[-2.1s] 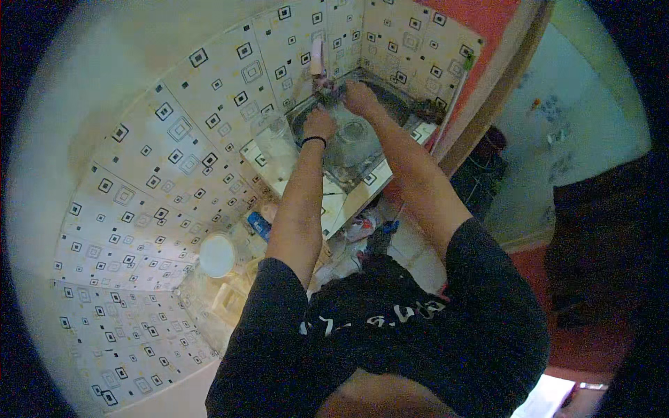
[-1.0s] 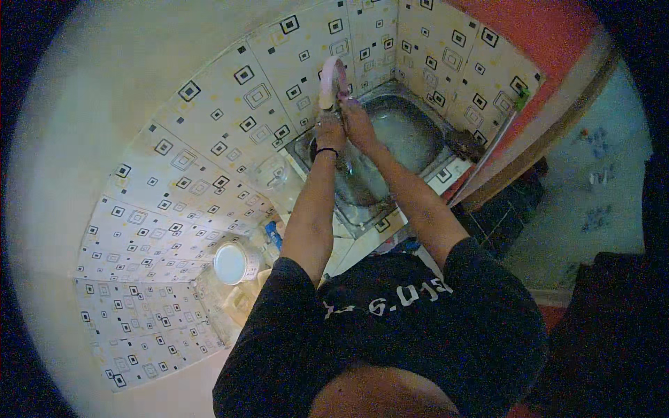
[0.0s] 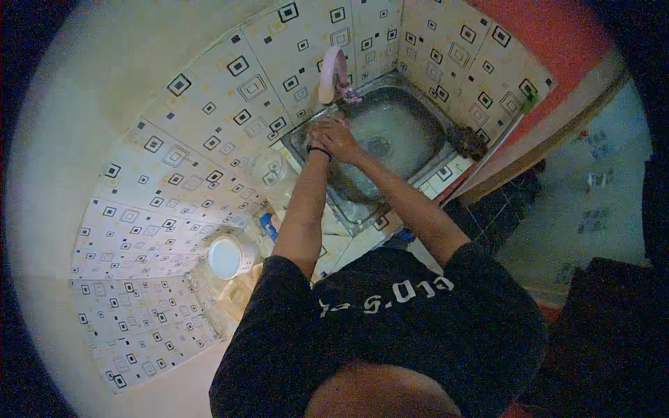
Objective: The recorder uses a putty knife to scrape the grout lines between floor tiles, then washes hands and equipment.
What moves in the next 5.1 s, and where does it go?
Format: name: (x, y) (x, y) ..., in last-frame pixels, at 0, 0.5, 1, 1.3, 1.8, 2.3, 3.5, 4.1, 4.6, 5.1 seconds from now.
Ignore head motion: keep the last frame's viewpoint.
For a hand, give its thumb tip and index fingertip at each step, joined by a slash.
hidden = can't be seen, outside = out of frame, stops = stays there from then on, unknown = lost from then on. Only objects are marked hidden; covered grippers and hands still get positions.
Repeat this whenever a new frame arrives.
left hand: (348, 128)/(347, 112) (349, 121)/(339, 120) (351, 106)/(354, 105) (350, 109)/(345, 107) (352, 95)/(349, 86) (354, 101)/(354, 94) (342, 125)/(339, 125) (366, 127)/(375, 131) (335, 123)/(348, 121) (345, 121)/(353, 117)
right hand: (321, 130)/(320, 125) (360, 132)/(347, 130) (354, 118)/(339, 117) (356, 111)/(338, 115) (320, 136)/(313, 143) (319, 133)/(311, 145) (337, 142)/(331, 141) (349, 113)/(340, 112) (340, 113)/(329, 114) (341, 121)/(344, 120)

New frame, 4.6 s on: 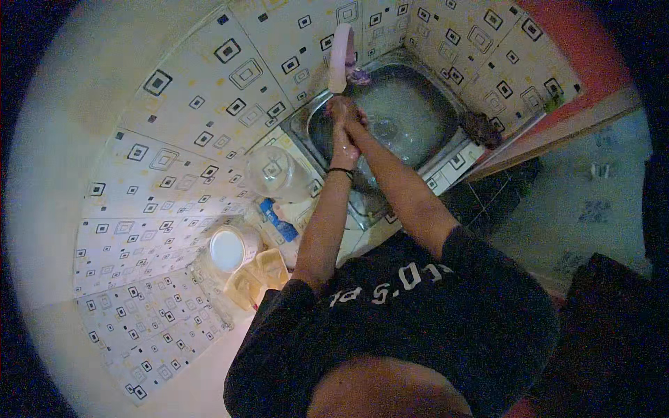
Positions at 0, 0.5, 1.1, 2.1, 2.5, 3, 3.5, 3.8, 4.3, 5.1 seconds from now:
left hand: (337, 109)/(350, 106) (346, 105)/(355, 100) (337, 107)/(343, 111) (369, 152)/(354, 151) (360, 148)/(350, 143) (366, 162)/(355, 142) (326, 226)/(315, 224) (304, 267)/(297, 270) (302, 334)/(284, 333) (314, 368)/(315, 367)
right hand: (339, 95)/(327, 96) (342, 105)/(345, 103) (330, 123)/(338, 112) (371, 100)/(379, 95) (373, 129)/(379, 123) (374, 142)/(375, 130) (340, 193)/(339, 180) (315, 243)/(311, 231) (303, 288)/(290, 276) (275, 269)/(282, 274)

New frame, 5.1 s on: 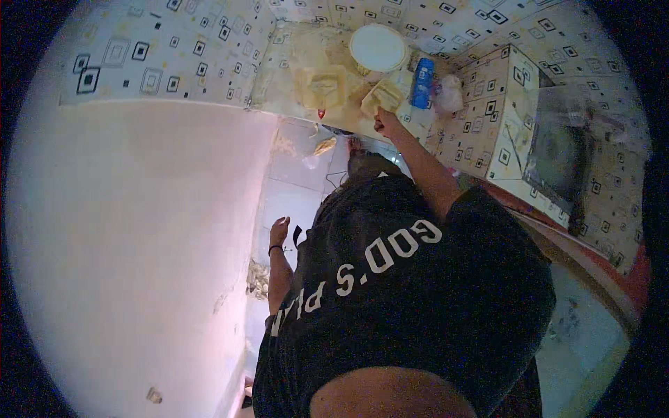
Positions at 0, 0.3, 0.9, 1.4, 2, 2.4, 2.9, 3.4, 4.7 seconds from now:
wide yellow plastic tray: (322, 87) (322, 87) (322, 87) (329, 86) (323, 85) (322, 89) (339, 90) (333, 91) (328, 87)
paintbrush with red-tipped handle: (323, 98) (323, 98) (323, 98) (323, 98) (329, 88) (328, 91) (344, 93) (341, 100) (341, 88)
left hand: (286, 216)/(283, 216) (276, 200)/(275, 201) (265, 136)/(263, 135) (315, 111)/(312, 106) (320, 109)/(316, 109) (316, 113)/(310, 108) (327, 115)/(319, 106) (332, 115)/(327, 112) (326, 96)/(312, 95)
right hand: (376, 104)/(377, 113) (407, 111)/(407, 122) (398, 118)/(400, 124) (372, 132)/(391, 131) (338, 102)/(342, 105) (345, 109)/(353, 108) (353, 117)/(356, 105) (350, 119)/(356, 108) (348, 113)/(354, 100)

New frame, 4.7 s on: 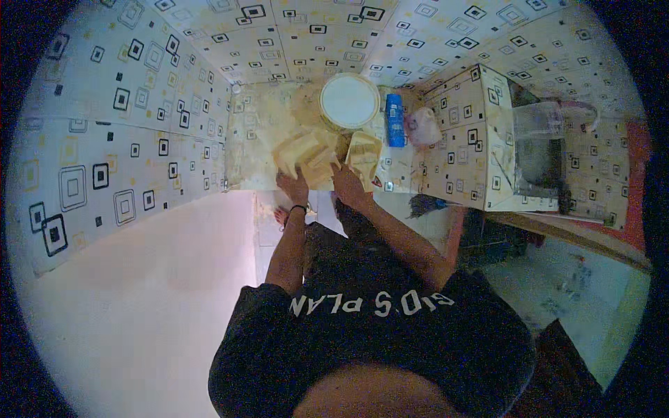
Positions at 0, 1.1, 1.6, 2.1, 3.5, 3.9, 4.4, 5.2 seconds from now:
white bucket lid with green label: (349, 100) (288, 92) (240, 161) (247, 158) (255, 161) stops
white bucket of yellow paint: (348, 106) (348, 106) (348, 106) (348, 106) (321, 113) (315, 118) (301, 124) (298, 131)
paintbrush with red-tipped handle: (321, 158) (325, 167) (308, 171) (314, 169) (326, 178) stops
left hand: (303, 165)/(288, 166) (278, 112)/(273, 111) (243, 176)/(243, 173) (251, 178)/(249, 176) (294, 221)/(287, 215) (309, 205)/(300, 197) (323, 184)/(318, 182) (323, 183)/(323, 182)
right hand: (332, 179)/(334, 165) (334, 184)/(335, 173) (330, 176)/(327, 174) (323, 185)/(322, 178) (342, 98)/(347, 91) (330, 100)/(331, 88) (321, 105)/(320, 93) (319, 119)/(319, 110)

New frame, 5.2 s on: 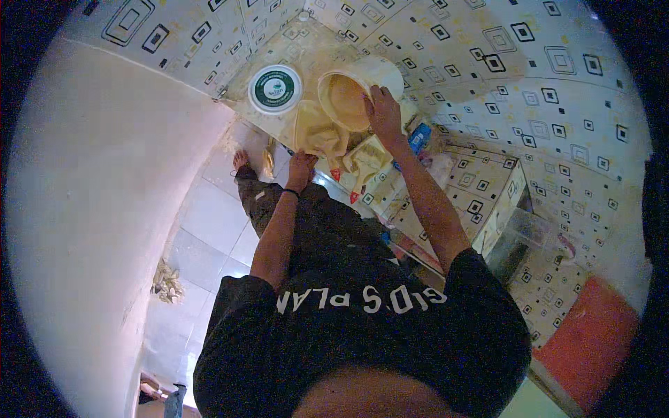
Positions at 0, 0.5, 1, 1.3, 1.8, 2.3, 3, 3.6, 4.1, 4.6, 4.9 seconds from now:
white bucket of yellow paint: (359, 94) (364, 97) (348, 94) (354, 96) (351, 95) (352, 95) (353, 89) (359, 78) (369, 76) (400, 106) (397, 103)
left hand: (314, 156)/(313, 154) (316, 160)/(317, 157) (306, 154)/(311, 159) (314, 158)/(313, 157) (309, 157)/(309, 155) (311, 157)/(312, 157) (313, 155)/(314, 158) (312, 158)/(311, 156) (308, 149)/(311, 149) (291, 149)/(287, 138) (272, 94)/(252, 95)
right hand: (366, 98)/(372, 90) (360, 99)/(367, 94) (350, 99)/(357, 93) (350, 103)/(357, 98) (348, 101)/(355, 95) (349, 102)/(355, 97) (363, 75)/(365, 62) (377, 65)/(383, 59) (394, 68)/(403, 64) (411, 111)/(412, 113) (416, 133)/(422, 134)

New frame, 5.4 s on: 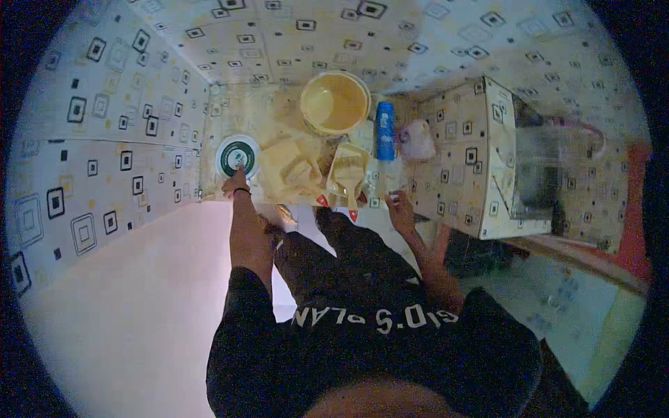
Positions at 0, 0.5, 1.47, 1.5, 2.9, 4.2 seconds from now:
white bucket lid with green label: (238, 158) (229, 143) (343, 99) stops
wide yellow plastic tray: (291, 166) (291, 166) (291, 166) (291, 166) (294, 225) (528, 234)
paintbrush with red-tipped handle: (308, 183) (308, 183) (308, 183) (308, 183) (305, 244) (520, 256)
left hand: (242, 167)/(226, 184) (212, 150)/(210, 156) (267, 139)/(249, 141) (257, 151)/(238, 154) (260, 232)/(259, 225) (522, 240)/(518, 220)
right hand: (385, 199)/(393, 193) (375, 209)/(386, 200) (372, 204)/(379, 196) (364, 206)/(370, 198) (348, 274)/(348, 270) (532, 257)/(523, 244)

